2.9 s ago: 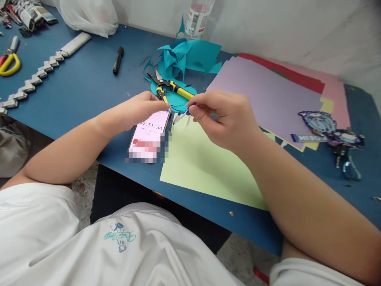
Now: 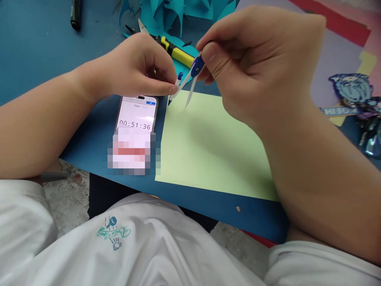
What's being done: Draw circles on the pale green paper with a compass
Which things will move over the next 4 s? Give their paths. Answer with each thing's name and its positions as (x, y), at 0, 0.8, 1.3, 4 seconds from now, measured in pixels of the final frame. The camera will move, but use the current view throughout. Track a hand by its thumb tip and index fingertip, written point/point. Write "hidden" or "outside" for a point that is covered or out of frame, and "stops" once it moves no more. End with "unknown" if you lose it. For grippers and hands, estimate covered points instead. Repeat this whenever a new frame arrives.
left hand: (187, 97)/(171, 93) (159, 92)/(162, 76) (177, 72)/(167, 61) (160, 89)/(165, 84)
right hand: (201, 48)/(188, 61) (199, 57)/(188, 66) (192, 56)/(186, 68) unknown

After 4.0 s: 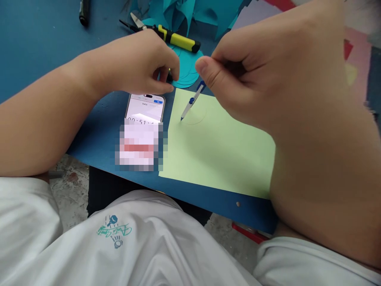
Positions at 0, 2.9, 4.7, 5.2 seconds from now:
blue and white drawing compass: hidden (214, 88) (204, 82) (202, 82)
left hand: (169, 87)/(173, 83) (203, 105)/(183, 87) unknown

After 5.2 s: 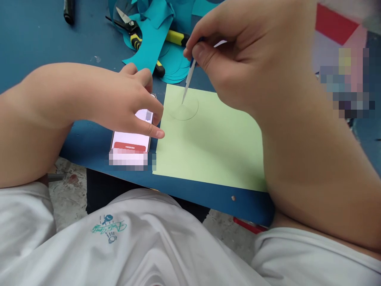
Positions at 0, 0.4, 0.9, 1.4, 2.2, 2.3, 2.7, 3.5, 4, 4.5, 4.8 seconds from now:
blue and white drawing compass: (190, 76) (191, 77) (187, 76) (183, 76) (182, 91) (181, 89) (193, 70) (206, 79) (268, 73) (281, 86) (290, 81)
smartphone with timer on screen: (132, 138) (132, 138) (132, 138) (132, 138) (132, 138) (132, 138) (132, 138) (131, 136) (127, 127) (116, 105) (115, 91)
right hand: (199, 60)/(184, 66) (200, 57)/(180, 62) (200, 53)/(178, 64) (197, 59)/(175, 68) (188, 70)/(177, 86) (191, 66)/(176, 80) (207, 49)/(193, 56) (188, 93)/(201, 90) (244, 88)/(254, 88) (263, 99)/(273, 93) (268, 99)/(270, 92)

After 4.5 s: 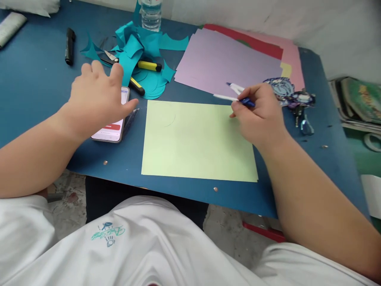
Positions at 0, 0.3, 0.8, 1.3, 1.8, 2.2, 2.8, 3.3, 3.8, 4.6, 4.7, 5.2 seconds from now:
blue and white drawing compass: (238, 96) (244, 91) (233, 90) (233, 92) (240, 93) (245, 91) (240, 89) outside (343, 53) (275, 90) (282, 89) (269, 95)
pale green paper: (199, 140) (199, 140) (197, 140) (197, 140) (199, 140) (200, 139) (209, 142) (226, 103) (183, 88) (183, 89) (185, 94) (181, 122)
smartphone with timer on screen: (111, 123) (109, 114) stops
left hand: (146, 103)/(125, 76) (160, 147)/(158, 131) (152, 175)/(163, 157) (157, 167)/(165, 166) (167, 199)/(182, 167) (171, 188)/(182, 162) (173, 171)/(168, 148) (170, 136)/(151, 108) (136, 131)/(128, 115) (136, 137)/(125, 119) (135, 130)/(124, 112) (136, 126)/(128, 121)
right hand: (228, 106)/(234, 101) (233, 106)/(233, 100) (222, 103)/(222, 101) (217, 106)/(223, 103) (223, 105)/(232, 100) (227, 106)/(236, 97) (219, 108)/(231, 99) (308, 90)/(347, 70) (285, 86)/(317, 72) (241, 98)/(261, 86) (246, 97)/(267, 85) (240, 104)/(253, 95)

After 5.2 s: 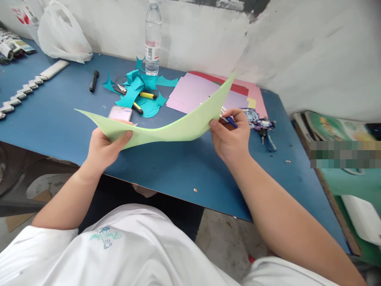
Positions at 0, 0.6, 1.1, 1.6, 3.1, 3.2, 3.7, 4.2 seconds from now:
blue and white drawing compass: (228, 119) (230, 122) (244, 122) hidden hidden hidden (251, 111) hidden
pale green paper: (167, 133) (168, 123) (175, 105) (196, 86) (192, 91) (191, 90) (188, 108) (186, 128)
left hand: (135, 133)/(130, 130) (136, 135)/(131, 127) (141, 127)/(135, 124) (158, 102)/(152, 94) (153, 89)/(143, 92) (149, 84)/(138, 88) (151, 93)/(144, 91) (149, 111)/(150, 92)
right hand: (208, 123)/(221, 118) (211, 122)/(219, 116) (227, 114)/(235, 114) (229, 111)/(235, 108) (225, 112)/(228, 109) (226, 111)/(230, 108) (230, 106)/(234, 107) unknown

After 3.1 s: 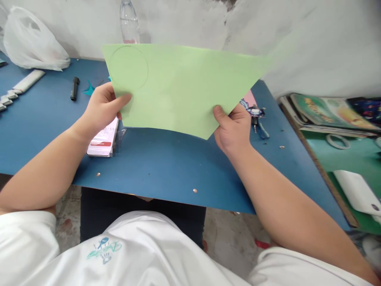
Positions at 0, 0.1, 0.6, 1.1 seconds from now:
pale green paper: (177, 90) (176, 89) (177, 108) (178, 128)
left hand: (137, 93)/(128, 96) (131, 89)/(121, 93) (136, 97)/(128, 95) (137, 116)/(135, 95)
right hand: (214, 108)/(217, 104) (215, 107)/(219, 103) (218, 101)/(222, 101) unknown

